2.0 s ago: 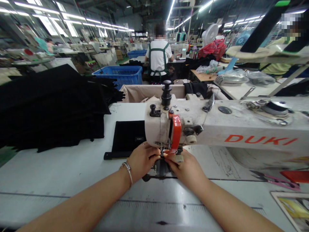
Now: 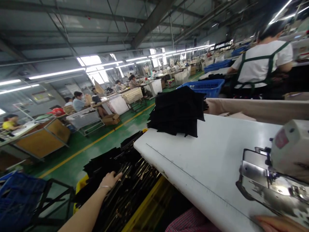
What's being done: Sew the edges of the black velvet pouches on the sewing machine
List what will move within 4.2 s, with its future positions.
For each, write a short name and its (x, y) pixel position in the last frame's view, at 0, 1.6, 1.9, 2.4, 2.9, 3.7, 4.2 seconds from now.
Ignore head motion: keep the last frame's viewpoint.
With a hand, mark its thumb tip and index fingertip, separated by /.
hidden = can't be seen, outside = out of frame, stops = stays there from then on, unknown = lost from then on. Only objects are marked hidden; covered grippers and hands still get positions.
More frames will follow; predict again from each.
black velvet pouch with gold zipper: hidden (192, 160) (251, 219) outside outside outside outside

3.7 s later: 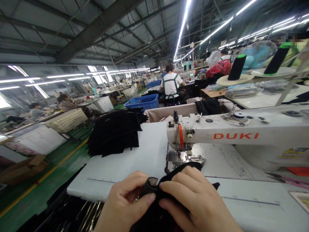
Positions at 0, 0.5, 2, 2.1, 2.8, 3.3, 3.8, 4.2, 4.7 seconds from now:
black velvet pouch with gold zipper: (158, 206) (162, 207) (163, 218) (162, 218) (145, 204) (155, 170) stops
left hand: (155, 196)/(156, 191) (160, 195)/(160, 188) (162, 195)/(163, 189) (161, 193)/(163, 187) (161, 175)/(160, 179) (176, 150)/(175, 150) (175, 162)/(181, 158) stops
right hand: (166, 197)/(162, 193) (171, 197)/(169, 195) (175, 200)/(179, 196) (175, 201)/(177, 193) (165, 198)/(157, 194) (180, 164)/(176, 164) (183, 168)/(178, 165) (185, 167)/(180, 166) (184, 168)/(180, 167)

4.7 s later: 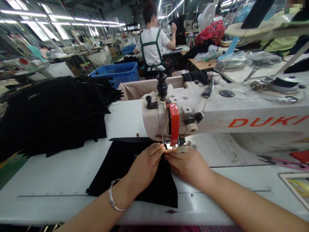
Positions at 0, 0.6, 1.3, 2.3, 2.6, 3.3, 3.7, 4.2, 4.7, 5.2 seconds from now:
left hand: (159, 157)/(167, 150) (159, 157)/(168, 151) (160, 157)/(167, 149) (132, 175)/(140, 163) (138, 169)/(146, 158) (144, 190)/(160, 169) (146, 193)/(165, 173) (148, 192)/(166, 174) (150, 190)/(164, 177) (159, 201)/(172, 195)
right hand: (170, 160)/(164, 159) (169, 161)/(164, 160) (170, 160)/(163, 158) (180, 200)/(172, 189) (172, 201)/(172, 201) (180, 209)/(170, 205) (177, 206)/(171, 207) (180, 209)/(175, 212) (181, 209)/(173, 205) (182, 213)/(176, 214)

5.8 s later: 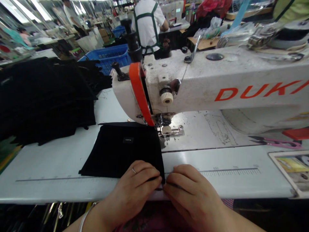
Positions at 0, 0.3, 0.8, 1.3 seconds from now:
black velvet pouch with gold zipper: (126, 151) (123, 150) (123, 144) (122, 129)
left hand: (154, 186)/(163, 184) (152, 185)/(162, 183) (152, 176)/(160, 176) (151, 153)/(158, 154)
right hand: (170, 191)/(164, 193) (167, 190)/(159, 185) (165, 185)/(155, 178) (163, 164)/(153, 157)

